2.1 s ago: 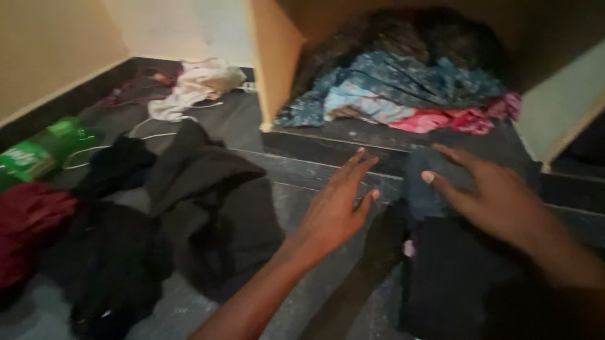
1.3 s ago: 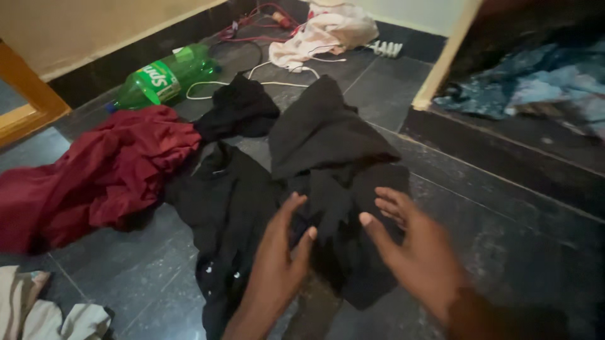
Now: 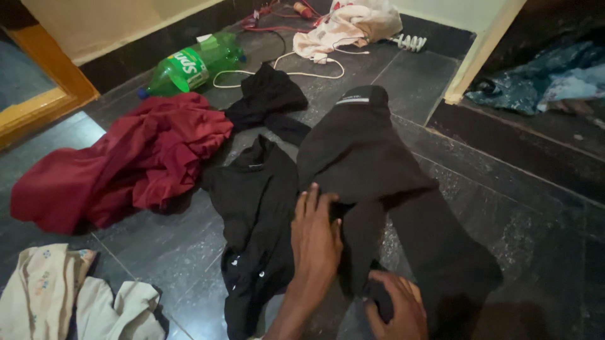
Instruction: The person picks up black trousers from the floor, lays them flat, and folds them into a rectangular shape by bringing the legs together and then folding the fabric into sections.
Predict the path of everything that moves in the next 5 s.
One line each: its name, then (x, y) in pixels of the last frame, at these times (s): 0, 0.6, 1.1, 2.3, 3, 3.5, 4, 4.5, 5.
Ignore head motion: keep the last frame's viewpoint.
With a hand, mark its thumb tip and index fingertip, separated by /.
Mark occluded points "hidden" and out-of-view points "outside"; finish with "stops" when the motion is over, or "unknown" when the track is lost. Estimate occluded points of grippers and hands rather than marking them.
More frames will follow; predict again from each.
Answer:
black trousers: (378, 189) (392, 204) (394, 221) (439, 226) outside outside hidden outside outside
left hand: (336, 221)/(333, 197) (384, 235)/(380, 208) (349, 209)/(350, 206) (386, 238)/(397, 213) unknown
right hand: (369, 301)/(373, 272) (394, 283)/(400, 257) (391, 280)/(408, 274) (394, 277)/(398, 300) outside unknown

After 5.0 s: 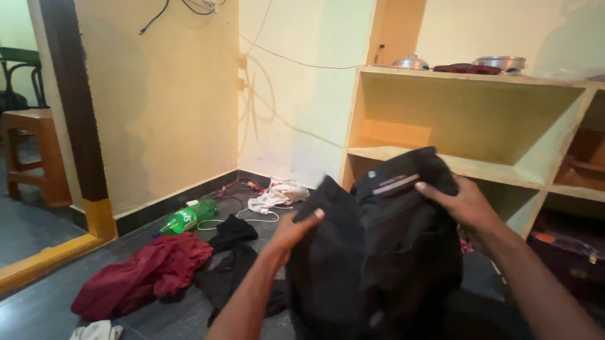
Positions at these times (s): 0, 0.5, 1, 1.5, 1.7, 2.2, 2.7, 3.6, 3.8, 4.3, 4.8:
black trousers: (378, 260) (372, 249) (363, 243) (350, 257) (349, 261) (375, 181) (355, 271) (360, 314) (360, 323) stops
left hand: (320, 214)/(321, 216) (306, 184)/(300, 180) (295, 174)/(288, 178) (296, 207)/(290, 223) (311, 205)/(306, 217) (319, 169)/(327, 164) (291, 256)/(303, 270) outside/(318, 323) outside/(319, 335) (314, 322)/(301, 319) (314, 322)/(302, 314)
right hand: (420, 184)/(423, 174) (450, 190)/(451, 182) (420, 193)/(425, 196) (401, 214)/(411, 229) (397, 217)/(396, 219) (434, 169)/(427, 163) (393, 259)/(380, 264) outside outside outside outside/(354, 334)

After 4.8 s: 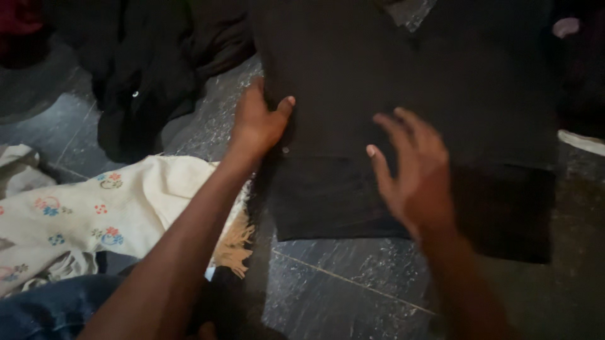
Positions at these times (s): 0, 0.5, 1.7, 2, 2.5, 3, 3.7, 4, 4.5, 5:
black trousers: (402, 94) (393, 120) (428, 112) (430, 103) (432, 97) (426, 82) (429, 95) (434, 86) (433, 59) (404, 65)
left hand: (292, 95)/(268, 80) (272, 66)/(257, 67) (376, 9)/outside (376, 23)/outside (309, 53)/(315, 75) (322, 9)/outside (329, 82)/(314, 71) (331, 81)/(316, 81) (318, 68)/(296, 73) (356, 89)/(324, 57)
right hand: (370, 150)/(381, 117) (371, 153)/(386, 174) (368, 127)/(398, 78) (371, 117)/(400, 78) (390, 118)/(385, 82) (381, 108)/(408, 75) (378, 116)/(378, 78) (371, 122)/(369, 90) (376, 106)/(373, 91) outside/(367, 0)

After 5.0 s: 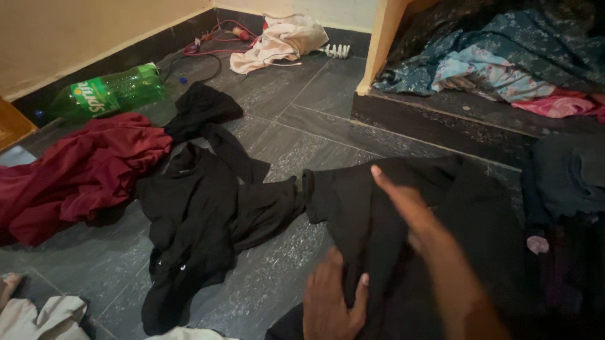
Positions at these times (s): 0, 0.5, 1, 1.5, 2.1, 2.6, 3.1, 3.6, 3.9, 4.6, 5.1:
black trousers: (406, 255) (410, 253) (410, 261) (405, 269) (412, 266) (416, 270) (422, 265) (420, 267) (422, 266) (416, 244) (404, 256)
left hand: (365, 278)/(338, 247) (367, 272)/(339, 263) (364, 272)/(349, 262) (338, 260)/(337, 263) (370, 225)/(373, 219) (326, 214)/(343, 227) (404, 226)/(414, 219) (347, 206)/(336, 187) (356, 258)/(346, 231) (369, 265)/(352, 245) (370, 267)/(355, 246)
right hand: (379, 174)/(374, 198) (409, 166)/(409, 143) (408, 251)/(410, 230) (427, 240)/(412, 253) (426, 237)/(420, 249) (400, 256)/(403, 252) (400, 260)/(407, 269) (403, 249)/(410, 259) (394, 246)/(401, 242) (415, 235)/(417, 226) (485, 191)/(508, 191)

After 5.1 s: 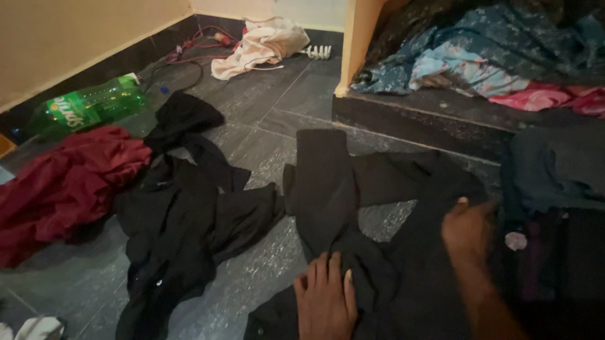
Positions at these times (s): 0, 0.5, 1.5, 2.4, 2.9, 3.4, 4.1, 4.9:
black trousers: (388, 260) (388, 261) (384, 266) (392, 260) (396, 263) (381, 256) (396, 251) (395, 247)
left hand: (349, 274)/(334, 253) (353, 271)/(340, 251) (354, 272)/(340, 252) (354, 271)/(341, 252) (353, 268)/(341, 251) (344, 271)/(339, 268) (413, 173)/(407, 190) (383, 185)/(382, 187)
right hand: (464, 191)/(486, 190) (430, 221)/(472, 210) (444, 217)/(452, 211) (462, 163)/(461, 162) (455, 182)/(479, 199) (460, 246)/(466, 246) (454, 245)/(455, 242) (434, 250)/(433, 247)

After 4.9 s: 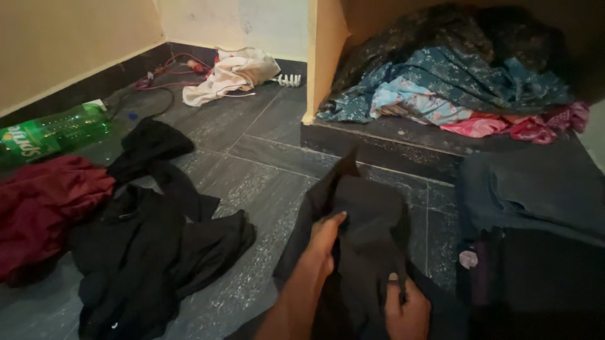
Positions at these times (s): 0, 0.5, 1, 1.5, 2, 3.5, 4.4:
black trousers: (359, 274) (366, 274) (353, 288) (352, 287) (348, 289) (344, 277) (349, 274)
left hand: (345, 213)/(346, 214) (351, 220)/(341, 205) (319, 298)/(318, 279) (323, 304)/(320, 302) (319, 300)/(309, 278) (324, 306)/(319, 291) (327, 306)/(323, 289)
right hand: (396, 275)/(396, 271) (402, 269)/(424, 250) (381, 267)/(392, 255) (384, 263)/(398, 248) (389, 277)/(399, 262) (375, 242)/(390, 244) (409, 208)/(413, 232)

